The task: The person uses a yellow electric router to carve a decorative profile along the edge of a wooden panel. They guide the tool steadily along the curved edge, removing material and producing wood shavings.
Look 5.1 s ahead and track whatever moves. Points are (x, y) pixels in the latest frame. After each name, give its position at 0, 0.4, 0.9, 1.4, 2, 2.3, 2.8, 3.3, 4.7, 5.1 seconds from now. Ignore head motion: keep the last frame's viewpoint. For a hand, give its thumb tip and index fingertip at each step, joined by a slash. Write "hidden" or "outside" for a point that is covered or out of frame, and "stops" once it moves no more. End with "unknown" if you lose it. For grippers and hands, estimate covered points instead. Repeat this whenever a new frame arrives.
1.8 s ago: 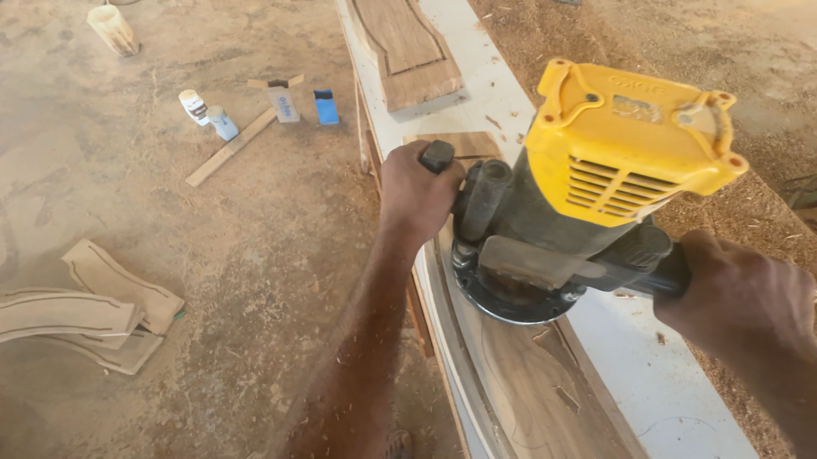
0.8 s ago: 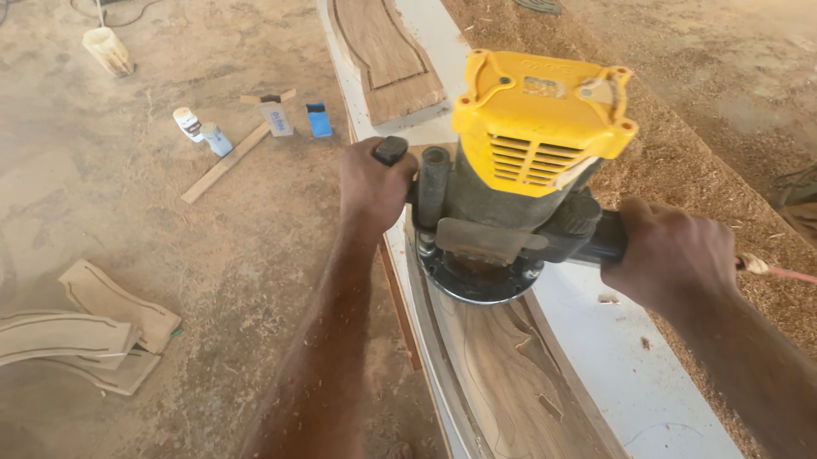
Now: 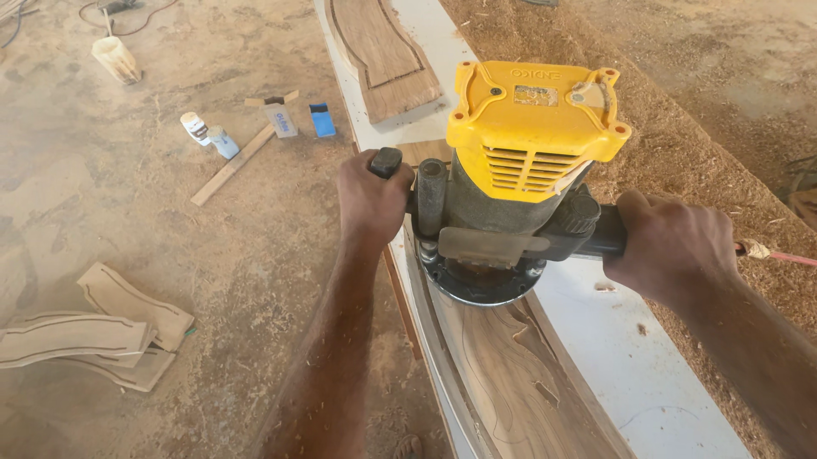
yellow electric router: (511, 189) (502, 197) (506, 212) (528, 206) (544, 223) (539, 207) (535, 207) (510, 201) (521, 183) (538, 221)
left hand: (404, 169)/(400, 180) (400, 177)/(396, 189) (401, 184)/(399, 195) (418, 178)/(414, 188) (428, 197)/(423, 208) (428, 182)/(420, 191) (425, 182)/(420, 193) (409, 178)/(405, 188) (416, 160)/(413, 172) (425, 187)/(420, 201)
right hand: (619, 246)/(635, 233) (605, 253)/(630, 238) (617, 264)/(628, 245) (630, 260)/(634, 234) (640, 277)/(659, 258) (639, 268)/(655, 248) (634, 267)/(644, 244) (617, 259)/(629, 236) (625, 248)/(634, 221) (641, 274)/(652, 257)

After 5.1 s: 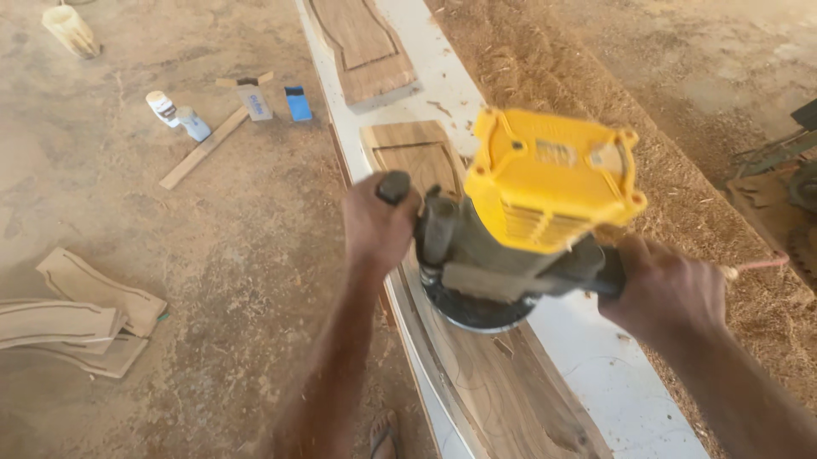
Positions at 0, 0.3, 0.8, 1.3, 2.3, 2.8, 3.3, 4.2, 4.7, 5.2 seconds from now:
yellow electric router: (517, 223) (506, 179) (529, 209) (497, 185) (538, 231) (564, 261) (592, 297) (619, 315) (569, 255) (576, 264)
left hand: (408, 189)/(403, 203) (403, 153)/(398, 163) (418, 177)/(413, 190) (405, 155)/(398, 167) (428, 192)/(420, 199) (447, 221)/(438, 223) (466, 251)/(454, 255) (481, 269)/(474, 273) (453, 218)/(444, 225) (458, 227)/(451, 237)
right hand: (609, 274)/(620, 258) (590, 244)/(604, 221) (613, 268)/(627, 255) (590, 250)/(602, 230) (630, 291)/(644, 283) (654, 322)/(669, 318) (685, 372)/(705, 362) (685, 373)/(707, 369) (651, 315)/(673, 327) (671, 334)/(685, 340)

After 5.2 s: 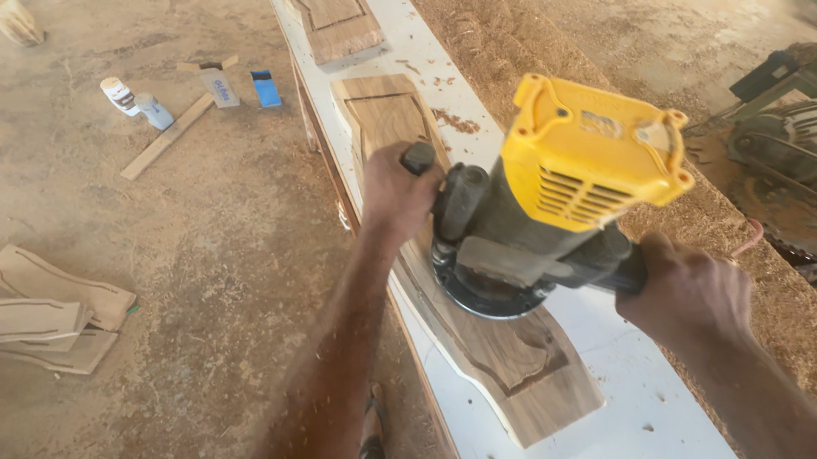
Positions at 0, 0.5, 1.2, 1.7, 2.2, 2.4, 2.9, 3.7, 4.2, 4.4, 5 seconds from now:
yellow electric router: (546, 201) (557, 205) (557, 191) (591, 230) (618, 254) (597, 230) (557, 170) (524, 118) (512, 97) (501, 88) (480, 77)
left hand: (432, 169)/(425, 181) (445, 161)/(439, 168) (432, 151)/(425, 163) (455, 189)/(448, 194) (477, 212)/(471, 216) (466, 188)/(460, 194) (436, 140)/(429, 153) (411, 91)/(403, 106) (404, 75)/(398, 88) (398, 64)/(392, 74) (379, 52)/(375, 66)
right hand: (635, 265)/(648, 270) (633, 283)/(652, 277) (638, 264)/(665, 265) (670, 326)/(694, 304) (692, 325)/(716, 319) (677, 310)/(703, 304) (632, 265)/(659, 249) (601, 212)/(625, 197) (582, 185)/(610, 178) (577, 177)/(598, 164) (559, 150)/(578, 150)

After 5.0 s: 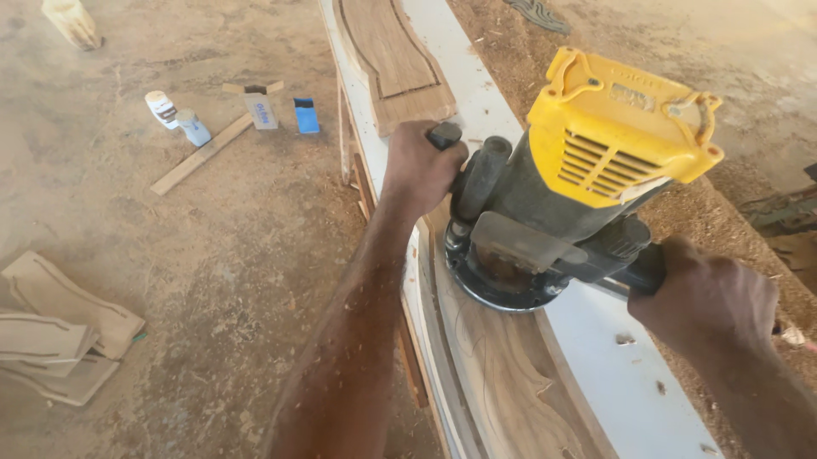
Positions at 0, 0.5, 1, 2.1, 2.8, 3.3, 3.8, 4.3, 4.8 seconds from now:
yellow electric router: (567, 185) (589, 198) (587, 186) (592, 190) (597, 195) (611, 183) (613, 179) (619, 183) (624, 183)
left hand: (458, 148)/(450, 160) (458, 166)/(453, 171) (455, 170)/(448, 168) (459, 161)/(452, 161) (477, 155)/(471, 159) (471, 154)/(465, 157) (475, 149)/(467, 151) (483, 149)/(478, 158) (491, 143)/(486, 154)
right hand: (647, 272)/(670, 275) (658, 277)/(674, 259) (659, 254)/(672, 231) (661, 271)/(682, 237) (665, 282)/(707, 296) (682, 257)/(699, 243) (683, 257)/(707, 243) (696, 273)/(719, 274) (700, 293)/(730, 293)

